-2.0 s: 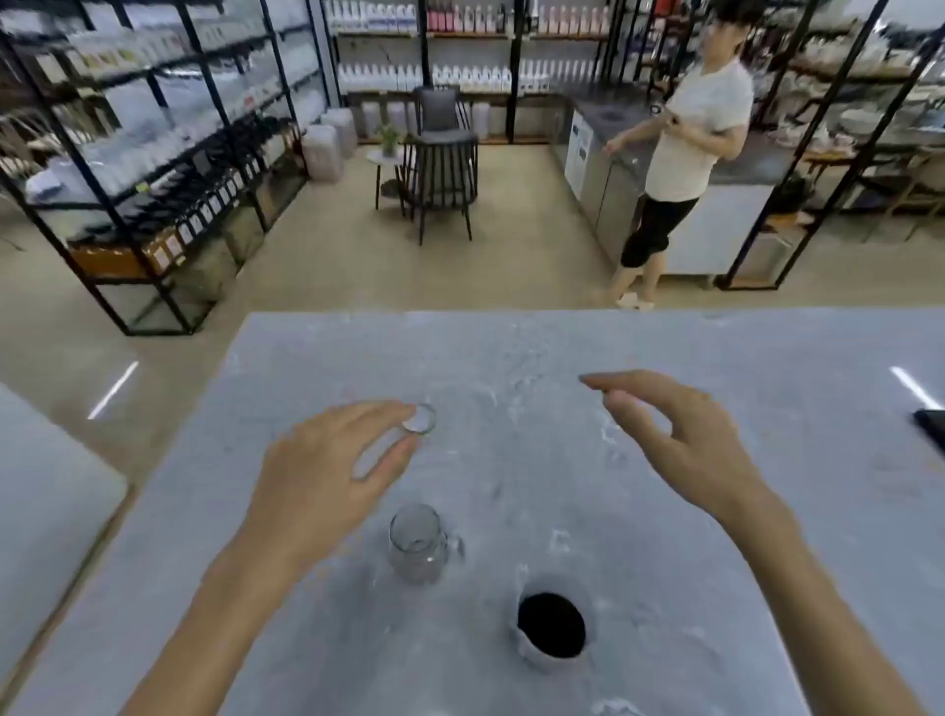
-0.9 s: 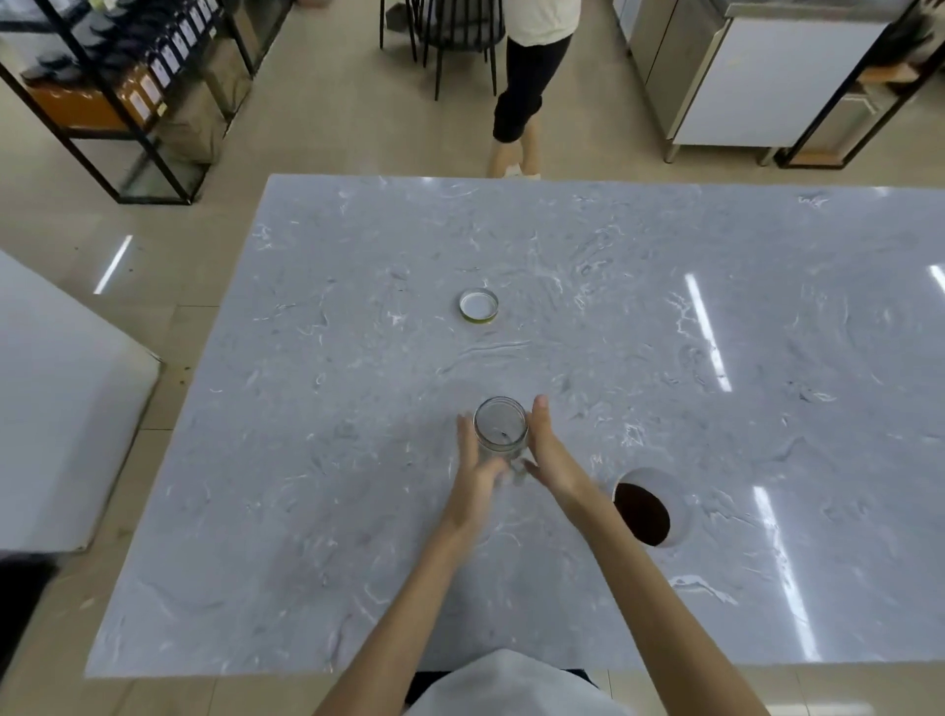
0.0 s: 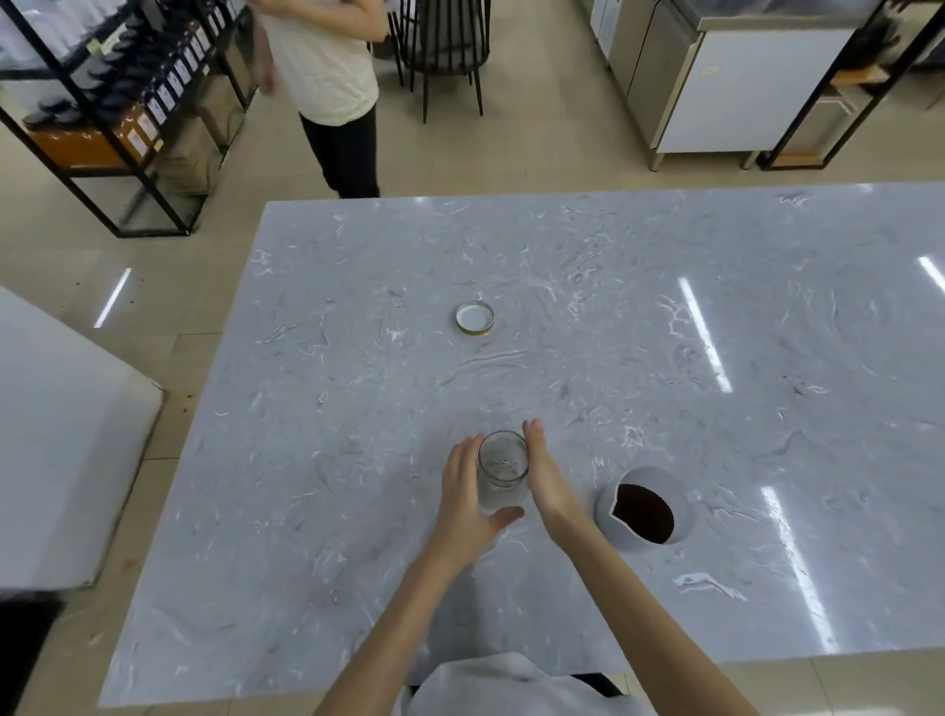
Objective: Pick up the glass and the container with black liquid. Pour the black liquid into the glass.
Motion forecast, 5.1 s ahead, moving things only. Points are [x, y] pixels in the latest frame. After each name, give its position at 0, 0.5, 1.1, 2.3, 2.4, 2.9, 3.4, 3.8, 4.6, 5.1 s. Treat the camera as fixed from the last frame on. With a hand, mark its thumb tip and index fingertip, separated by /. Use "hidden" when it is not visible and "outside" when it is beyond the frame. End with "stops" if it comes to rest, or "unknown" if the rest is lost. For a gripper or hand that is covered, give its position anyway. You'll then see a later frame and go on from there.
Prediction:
glass mason jar with handle: [502, 465] [502, 472] [525, 464] [531, 463] [531, 462] [564, 444] [647, 363] [713, 288] [808, 228] [822, 221]
translucent plastic beaker: [644, 509] [644, 509] [639, 478] [658, 479] [659, 478] [657, 444] [726, 313] [794, 217] [875, 141] [883, 126]
left hand: [524, 511]/[482, 441] [516, 514]/[483, 447] [537, 510]/[505, 440] [551, 506]/[511, 438] [553, 502]/[512, 438] [582, 484]/[550, 414] [658, 405]/[607, 333] [719, 326]/[647, 267] [802, 265]/[722, 208] [815, 261]/[728, 206]
right hand: [532, 420]/[496, 434] [608, 531]/[633, 416] [622, 504]/[652, 436] [642, 521]/[667, 427] [649, 518]/[665, 430] [643, 475]/[648, 403] [713, 353]/[666, 281] [757, 275]/[684, 204] [843, 201]/[757, 158] [861, 187]/[782, 145]

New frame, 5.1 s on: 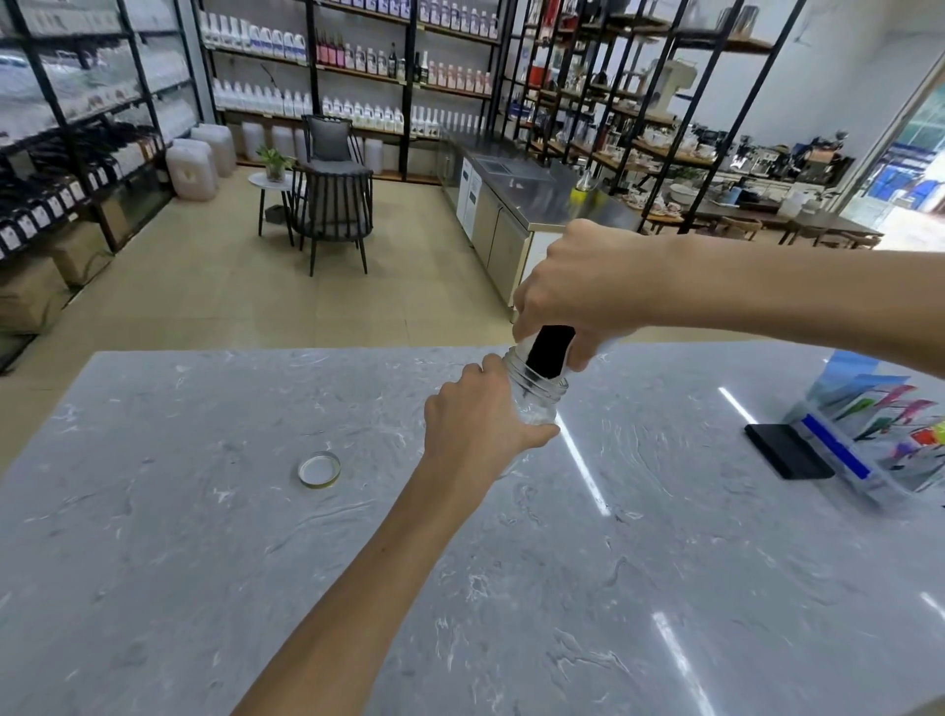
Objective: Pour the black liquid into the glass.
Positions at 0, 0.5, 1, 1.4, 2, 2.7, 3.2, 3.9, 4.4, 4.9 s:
translucent plastic beaker: [561, 331] [559, 329] [556, 335] [555, 335] [556, 330] [573, 299] [577, 287] [583, 270] [582, 270] [572, 277]
right hand: [559, 369]/[510, 337] [562, 364]/[520, 331] [561, 365]/[513, 330] [566, 354]/[532, 324] [565, 353]/[539, 324] [576, 349]/[552, 324] [577, 336]/[560, 318] [561, 292]/[561, 307] [558, 291]/[564, 306] [577, 339]/[545, 317]

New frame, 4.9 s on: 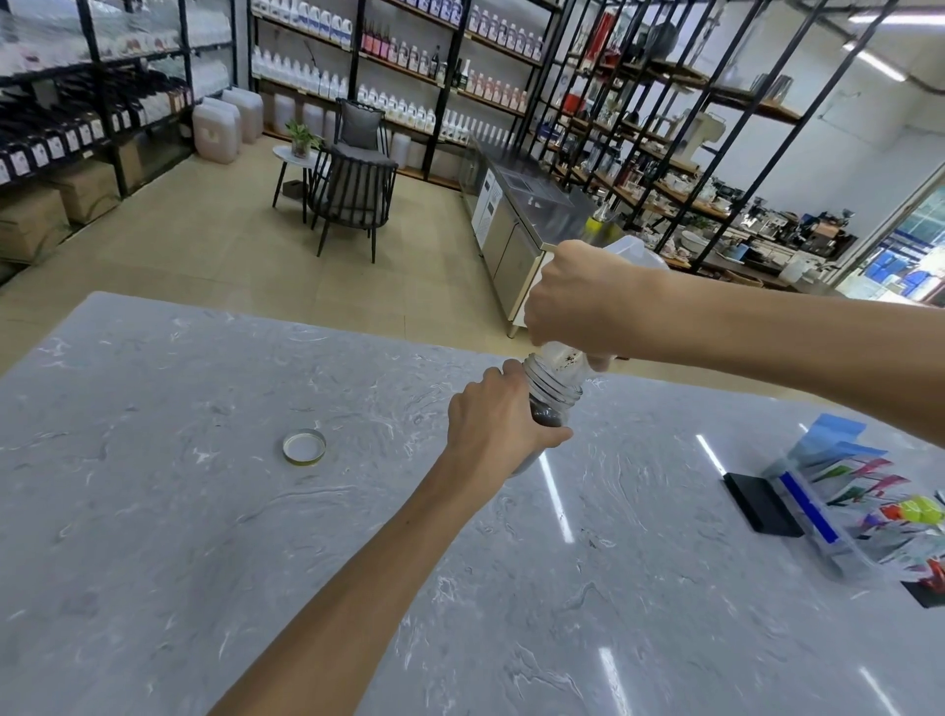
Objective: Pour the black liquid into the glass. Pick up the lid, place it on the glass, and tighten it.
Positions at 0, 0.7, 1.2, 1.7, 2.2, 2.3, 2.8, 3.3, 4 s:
glass mason jar with handle: [546, 406] [547, 398] [545, 405] [535, 402] [527, 402] [522, 402] [452, 446] [255, 585] [246, 606]
translucent plastic beaker: [601, 295] [605, 288] [614, 293] [609, 290] [593, 304] [598, 295] [512, 398] [400, 576] [398, 610]
left hand: [572, 423]/[512, 377] [566, 416]/[508, 374] [565, 422]/[508, 376] [555, 421]/[500, 377] [549, 422]/[492, 374] [545, 422]/[487, 376] [478, 470]/[431, 411] [297, 624]/[276, 545] [271, 644]/[266, 574]
right hand: [596, 356]/[566, 330] [582, 320]/[571, 322] [574, 327]/[569, 333] [570, 336]/[555, 329] [568, 368]/[548, 329] [556, 341]/[544, 324] [494, 437]/[473, 341] [395, 606]/[419, 517] [378, 646]/[402, 549]

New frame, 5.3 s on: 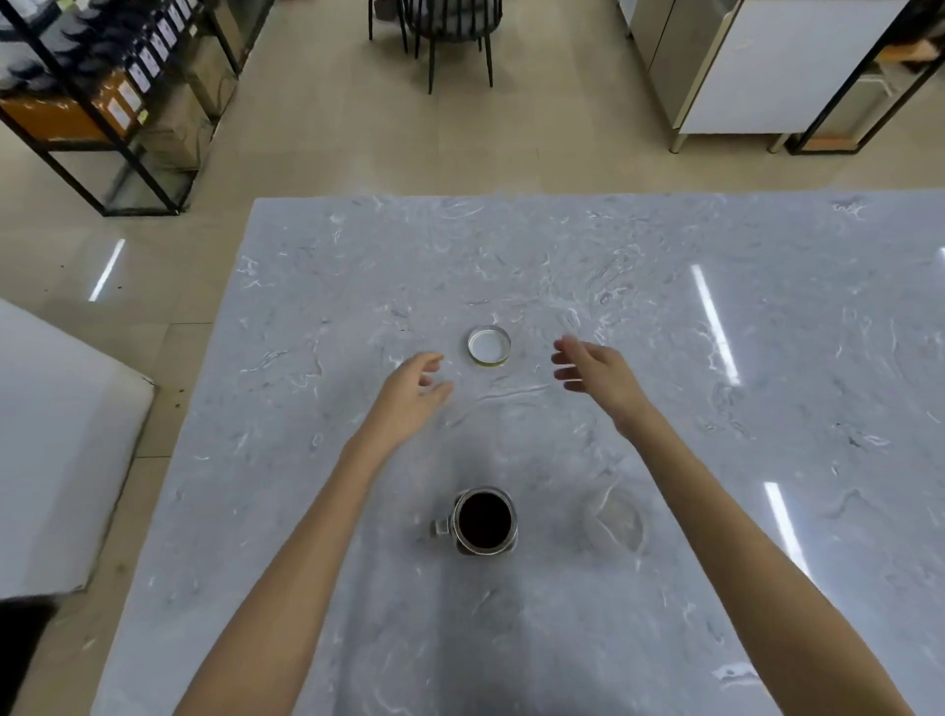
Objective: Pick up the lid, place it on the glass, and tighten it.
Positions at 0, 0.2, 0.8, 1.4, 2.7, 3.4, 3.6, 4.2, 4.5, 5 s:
glass mason jar with handle: [483, 523] [483, 523] [483, 523] [483, 523] [463, 531] [460, 535] [458, 533] [453, 533] stops
gold metal jar lid: [489, 344] [489, 344] [497, 350] [491, 373] [475, 525] [474, 535] [472, 524] [468, 525] [470, 527] [469, 504]
left hand: [448, 389]/[439, 363] [501, 370]/[476, 328] [506, 372]/[482, 339] [506, 344]/[507, 383] [505, 558]/[477, 491] [498, 558]/[472, 494] [494, 559]/[471, 490] [488, 550]/[473, 496] [491, 552]/[468, 490] [484, 524]/[483, 500]
right hand: [564, 339]/[551, 354] [520, 317]/[509, 343] [517, 330]/[499, 351] [485, 395]/[484, 340] [462, 551]/[444, 492] [452, 556]/[439, 501] [450, 523]/[456, 498] [451, 500]/[451, 497] [448, 533]/[443, 505] [448, 506]/[467, 490]

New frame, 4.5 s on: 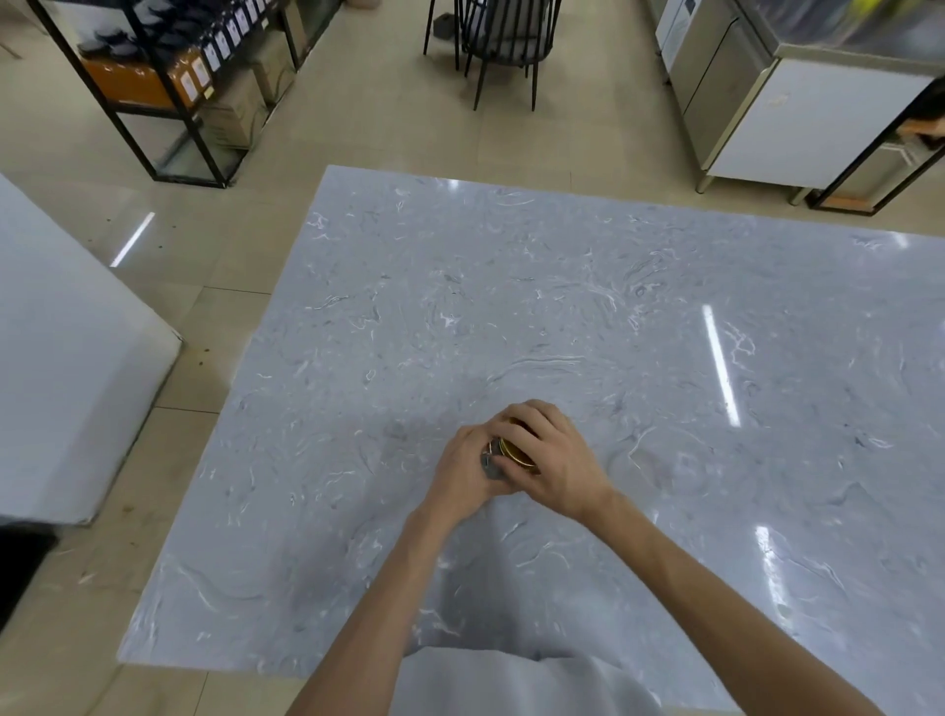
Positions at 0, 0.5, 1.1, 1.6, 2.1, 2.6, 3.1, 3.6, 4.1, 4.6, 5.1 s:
glass mason jar with handle: [496, 459] [491, 457] [498, 446] [500, 444] [502, 441] [496, 449] [496, 456] [497, 462] [508, 474] stops
gold metal jar lid: [518, 446] [516, 429] [519, 421] [518, 419] [517, 419] [524, 421] [519, 433] [515, 445] [527, 459] stops
left hand: [529, 478]/[512, 424] [523, 455]/[525, 435] [520, 442]/[524, 431] [524, 441]/[526, 428] [525, 442]/[526, 424] [522, 438]/[522, 425] [518, 441]/[515, 434] [531, 461]/[527, 448] [548, 473]/[542, 452] [537, 482]/[533, 451] [539, 493]/[527, 447]
right hand: [497, 450]/[494, 426] [498, 430]/[514, 420] [493, 419]/[512, 400] [491, 424]/[508, 403] [491, 426]/[510, 404] [508, 421]/[508, 412] [498, 425]/[498, 418] [501, 428]/[502, 430] [513, 434]/[512, 438] [506, 449]/[504, 448] [506, 456]/[507, 450]

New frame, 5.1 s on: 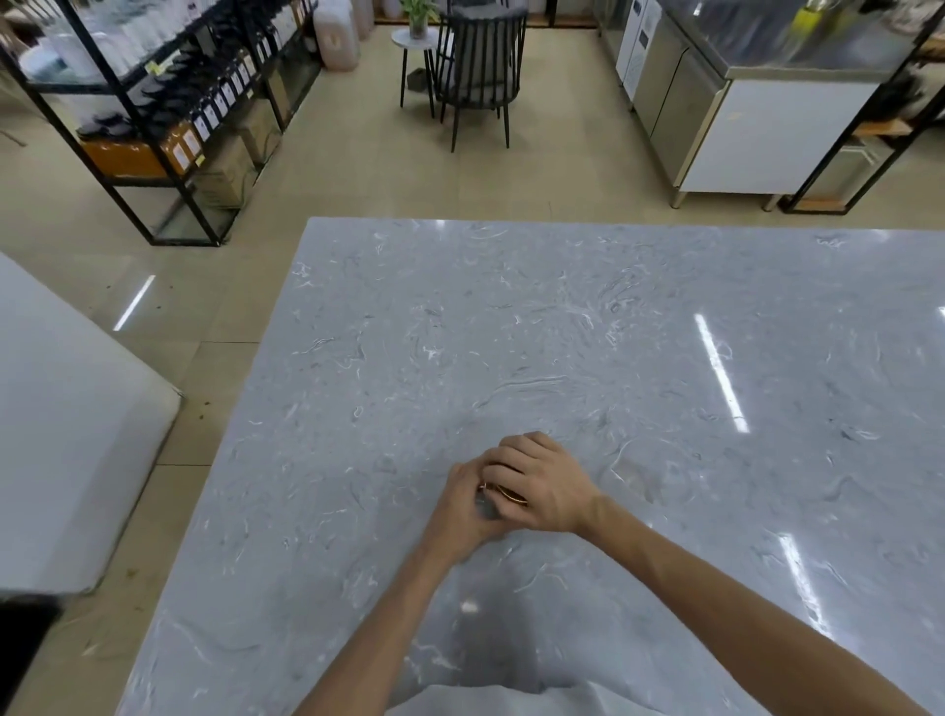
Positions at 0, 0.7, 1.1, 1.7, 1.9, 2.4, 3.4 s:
glass mason jar with handle: [492, 502] [521, 499] [554, 483] [560, 440] [558, 401] [562, 315] [565, 329]
translucent plastic beaker: [636, 480] [636, 480] [644, 463] [655, 440] [644, 405] [628, 333] [654, 348]
gold metal jar lid: [506, 486] [522, 472] [550, 466] [552, 423] [550, 383] [556, 299] [558, 313]
left hand: [527, 514]/[511, 469] [567, 523]/[495, 453] [562, 502]/[538, 446] [566, 463]/[575, 413] [561, 421]/[569, 377] [565, 332]/[571, 294] [569, 346]/[575, 309]
right hand: [490, 479]/[491, 474] [519, 496]/[506, 432] [597, 466]/[594, 393] [659, 453]/[677, 393] [645, 422]/[663, 360] [630, 342]/[643, 285] [661, 361]/[672, 296]

